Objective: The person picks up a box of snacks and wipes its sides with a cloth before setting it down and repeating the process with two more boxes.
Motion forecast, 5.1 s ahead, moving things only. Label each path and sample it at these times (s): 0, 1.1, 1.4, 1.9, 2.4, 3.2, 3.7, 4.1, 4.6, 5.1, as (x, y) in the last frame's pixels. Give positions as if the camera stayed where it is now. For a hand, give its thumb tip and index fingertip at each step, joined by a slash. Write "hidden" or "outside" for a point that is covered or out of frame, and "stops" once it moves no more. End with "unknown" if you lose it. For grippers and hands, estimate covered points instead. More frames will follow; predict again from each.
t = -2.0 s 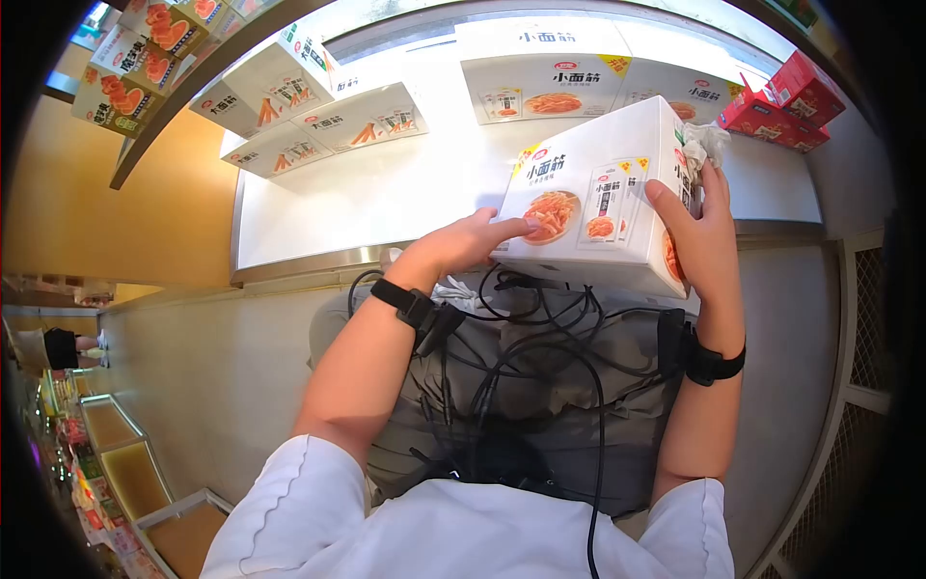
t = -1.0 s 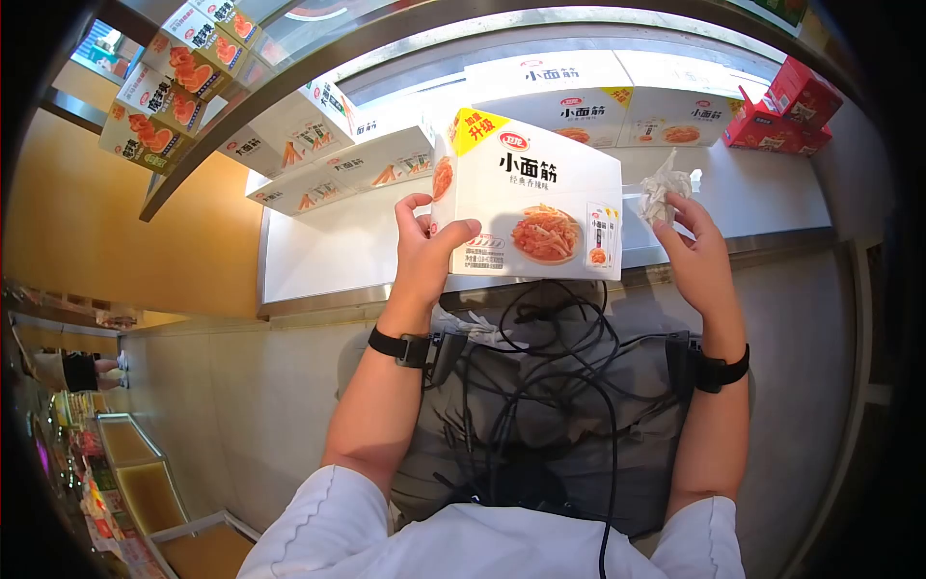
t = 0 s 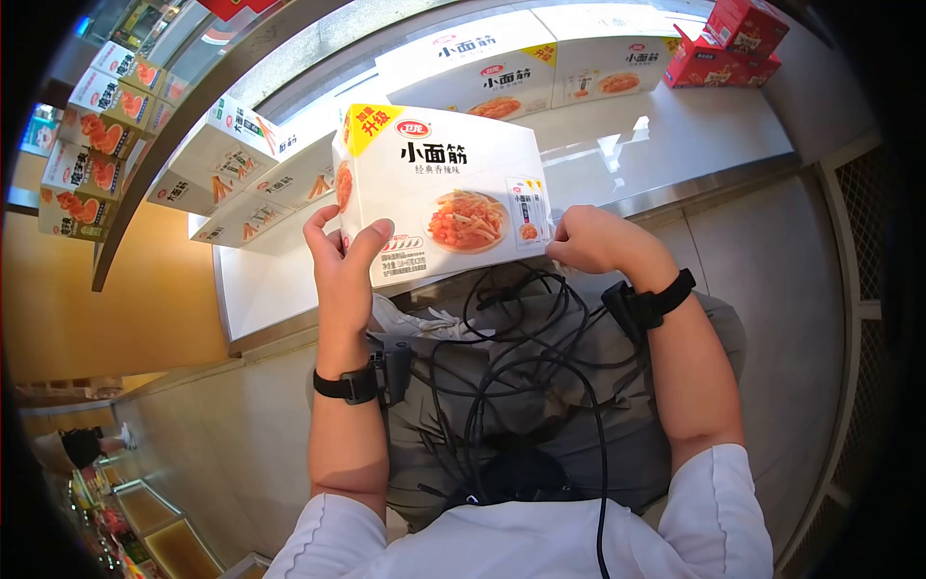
white snack box with yellow corner: (441, 193) (475, 200) (469, 199) (468, 198) (478, 208) (478, 204) (478, 198) (479, 211) (470, 204) (442, 200)
crumpled white wiping cloth: (556, 239) (519, 166) (503, 228) (497, 279) (529, 147) (458, 268) (401, 275) (484, 122) (533, 173) (521, 194)
left hand: (381, 221)/(339, 209) (403, 226)/(366, 206) (398, 224)/(369, 209) (402, 226)/(367, 210) (433, 246)/(381, 203) (383, 215)/(376, 204) (380, 214)/(378, 199) (419, 229)/(403, 203) (405, 222)/(382, 206) (399, 223)/(375, 217)
right hand: (553, 249)/(566, 252) (521, 218)/(517, 181) (521, 255)/(524, 254) (505, 285)/(519, 290) (546, 175)/(530, 142) (489, 334)/(475, 297) (453, 364)/(415, 298) (473, 244)/(485, 143) (515, 236)/(530, 173) (510, 237)/(519, 187)

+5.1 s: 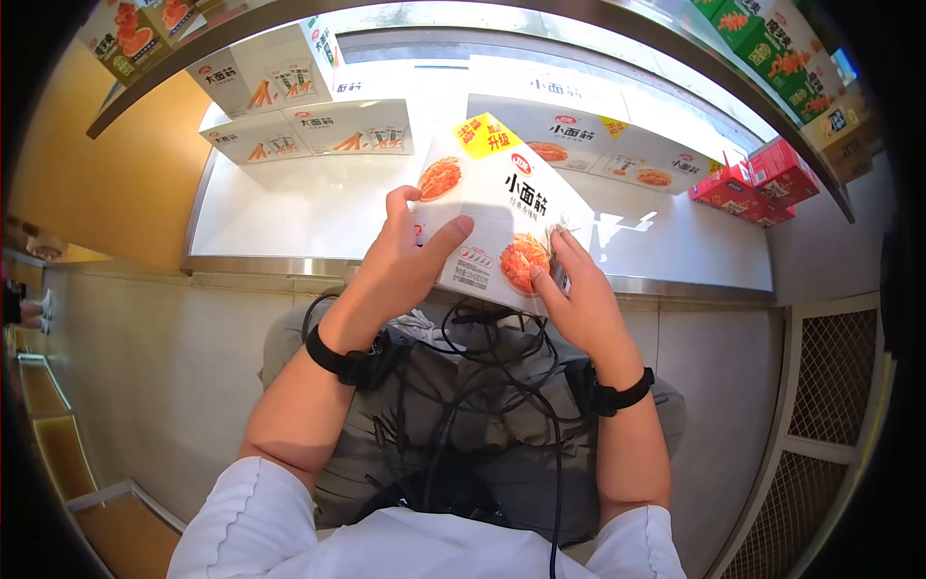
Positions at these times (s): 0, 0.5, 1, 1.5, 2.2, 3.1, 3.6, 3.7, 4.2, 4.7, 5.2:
white snack box with yellow corner: (499, 214) (491, 214) (502, 219) (504, 252) (515, 242) (509, 211) stops
crumpled white wiping cloth: (560, 239) (558, 243) (559, 264) (530, 392) (517, 414) (536, 298) (530, 302) stops
left hand: (460, 217)/(421, 199) (470, 228)/(416, 196) (469, 226)/(420, 200) (473, 220)/(423, 198) (462, 213)/(429, 193) (466, 227)/(419, 202) (470, 234)/(419, 203) stops
right hand: (537, 272)/(558, 232) (539, 272)/(561, 236) (564, 282)/(572, 261) (520, 438)/(546, 397) (549, 419)/(550, 401) (536, 303)/(537, 278) (525, 305)/(531, 285) (527, 303)/(530, 286) (525, 302)/(531, 282) (523, 303)/(529, 284) (530, 307)/(530, 287)

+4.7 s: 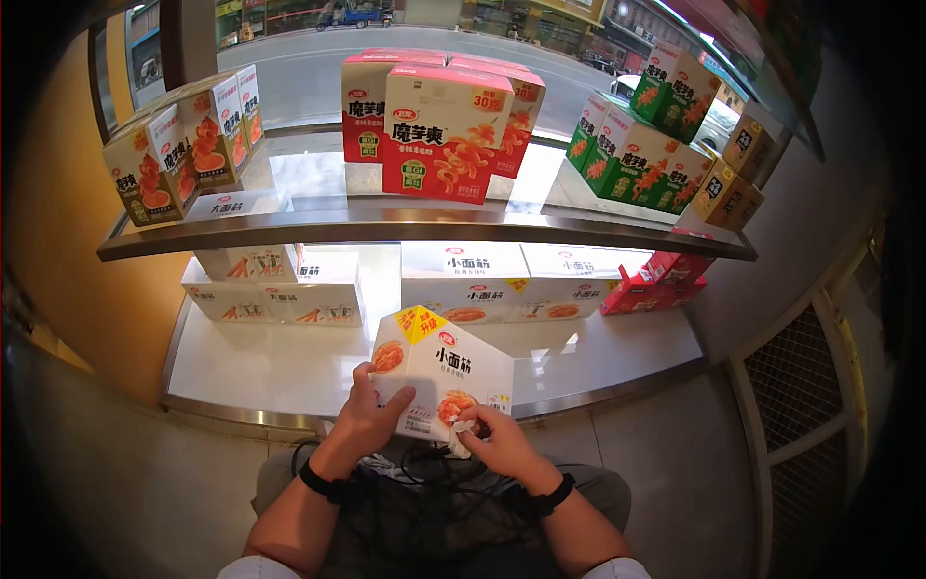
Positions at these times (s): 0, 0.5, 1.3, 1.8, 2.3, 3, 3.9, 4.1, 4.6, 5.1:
white snack box with yellow corner: (440, 372) (441, 372) (441, 376) (450, 387) (440, 384) (490, 387) (507, 385) (489, 374) stops
crumpled white wiping cloth: (463, 433) (465, 435) (492, 428) (516, 404) (483, 390) (542, 366) (467, 374) (465, 386) (460, 415) (455, 445)
left hand: (409, 392)/(372, 370) (407, 392)/(371, 371) (410, 387)/(380, 369) (417, 405)/(389, 370) (422, 417)/(387, 370) (455, 445)/(447, 389) (464, 463)/(463, 404) (454, 438)/(445, 388) (451, 443)/(449, 393) (445, 425)/(440, 394)
right hand: (459, 435)/(461, 421) (465, 437)/(463, 423) (494, 432)/(494, 426) (518, 400)/(520, 396) (486, 394)/(484, 385) (524, 381)/(543, 350) (468, 429)/(465, 393) (459, 439)/(450, 413) (469, 448)/(446, 428) (483, 454)/(467, 447)

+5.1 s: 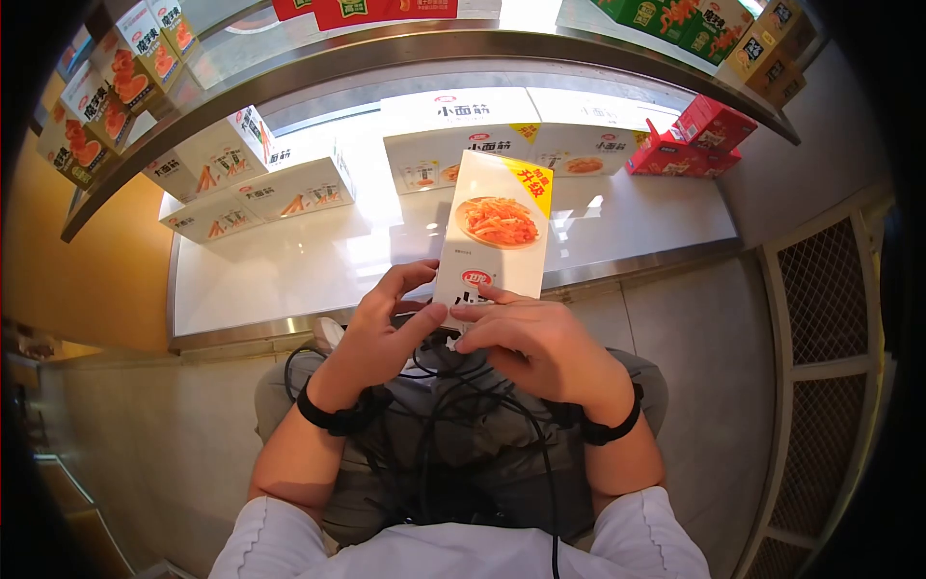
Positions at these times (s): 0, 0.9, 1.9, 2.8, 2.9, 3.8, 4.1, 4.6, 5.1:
white snack box with yellow corner: (493, 239) (498, 282) (488, 272) (512, 249) (511, 248) (429, 283) (417, 271) stops
crumpled white wiping cloth: (453, 339) (520, 209) (515, 250) (574, 229) (573, 222) (484, 284) (464, 297) (466, 302) (469, 325)
left hand: (442, 310)/(434, 270) (447, 362)/(445, 299) (448, 353)/(435, 298) (458, 374)/(463, 336) (457, 381)/(459, 343) (401, 276)/(399, 247) (367, 257)/(382, 238) (362, 252)/(376, 244) (341, 248)/(363, 251)
right hand: (492, 348)/(467, 342) (541, 228)/(540, 208) (498, 293)/(517, 243) (567, 256)/(572, 222) (554, 254)/(575, 219) (505, 294)/(491, 269) (486, 304)/(475, 291) (485, 307)/(474, 295) (491, 329)/(478, 321)

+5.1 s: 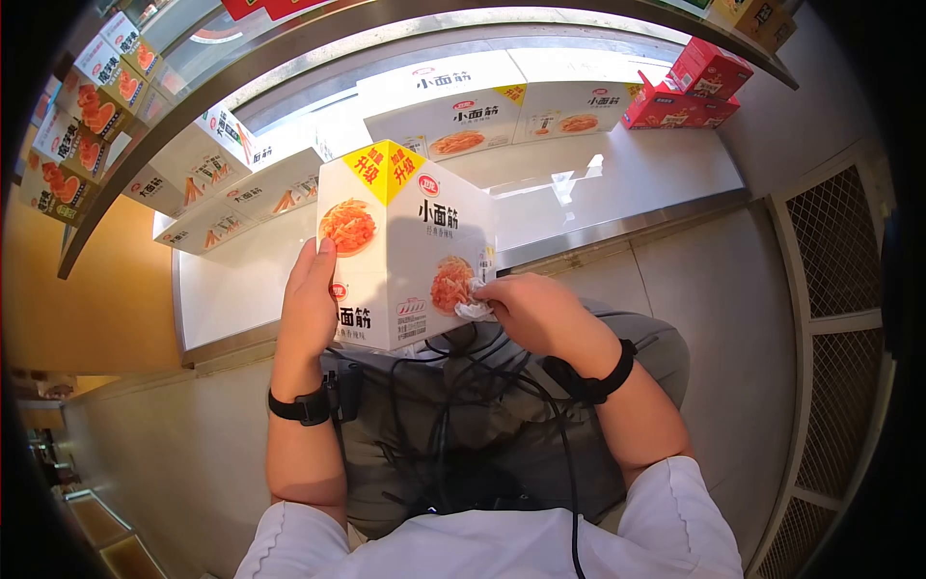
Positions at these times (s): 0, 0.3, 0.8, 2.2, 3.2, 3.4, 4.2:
white snack box with yellow corner: (405, 246) (402, 243) (479, 261) (418, 262) (447, 230) (454, 228) (345, 245)
crumpled white wiping cloth: (473, 301) (481, 275) hidden (527, 239) (551, 196) (570, 199) (547, 223)
left hand: (326, 237)/(352, 237) (323, 235)/(349, 238) (418, 298)/(424, 255) (378, 252)/(338, 210) (425, 309)/(363, 198) (429, 300)/(354, 200) (371, 279)/(347, 196)
right hand: (497, 303)/(482, 296) (494, 280)/(490, 266) (511, 239)/(512, 224) (513, 258)/(513, 225) (535, 241)/(533, 194) (546, 233)/(559, 184) (525, 247)/(540, 200)

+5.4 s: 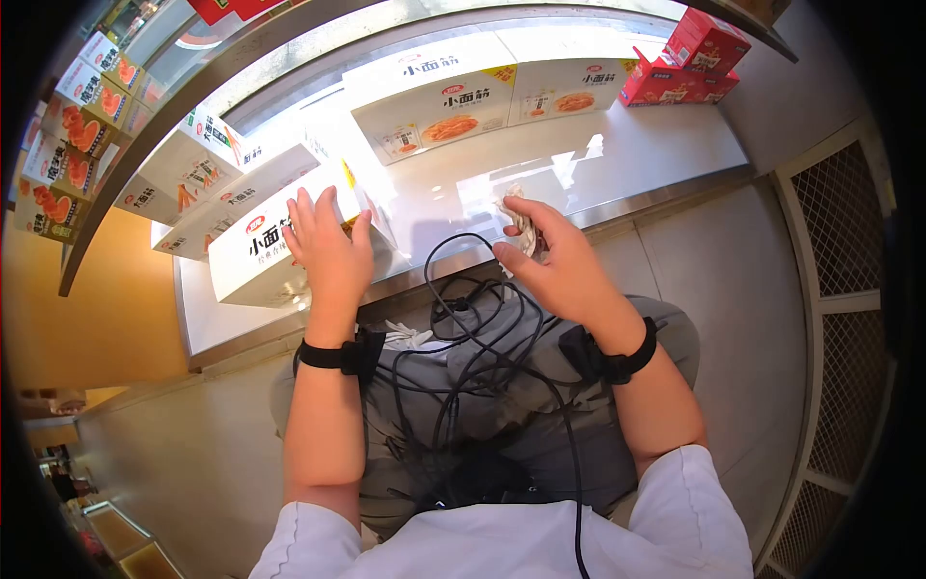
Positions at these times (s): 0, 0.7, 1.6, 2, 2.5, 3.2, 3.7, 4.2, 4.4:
white snack box with yellow corner: (289, 239) (255, 261) stops
white snack box with yellow corner: (431, 94) (431, 94) (431, 94) (429, 109) (431, 113) (430, 124) (421, 149) (493, 141) (523, 182)
crumpled white wiping cloth: (521, 227) (510, 288) (444, 107) (436, 114) (431, 127) (439, 146) (449, 156) (577, 218) (610, 254)
left hand: (364, 217)/(329, 188) (383, 219)/(381, 215) (376, 208)/(371, 207) (379, 208)/(372, 205) (381, 209)/(375, 206) (380, 212)/(375, 209) (379, 205)/(366, 198) (356, 195)/(348, 180) (440, 273)/(412, 190)
right hand: (501, 250)/(510, 203) (480, 260)/(511, 275) (433, 121)/(430, 67) (441, 131)/(429, 94) (441, 142)/(417, 99) (437, 157)/(413, 105) (446, 183)/(420, 113) (535, 168)/(578, 102) (591, 162)/(563, 162)

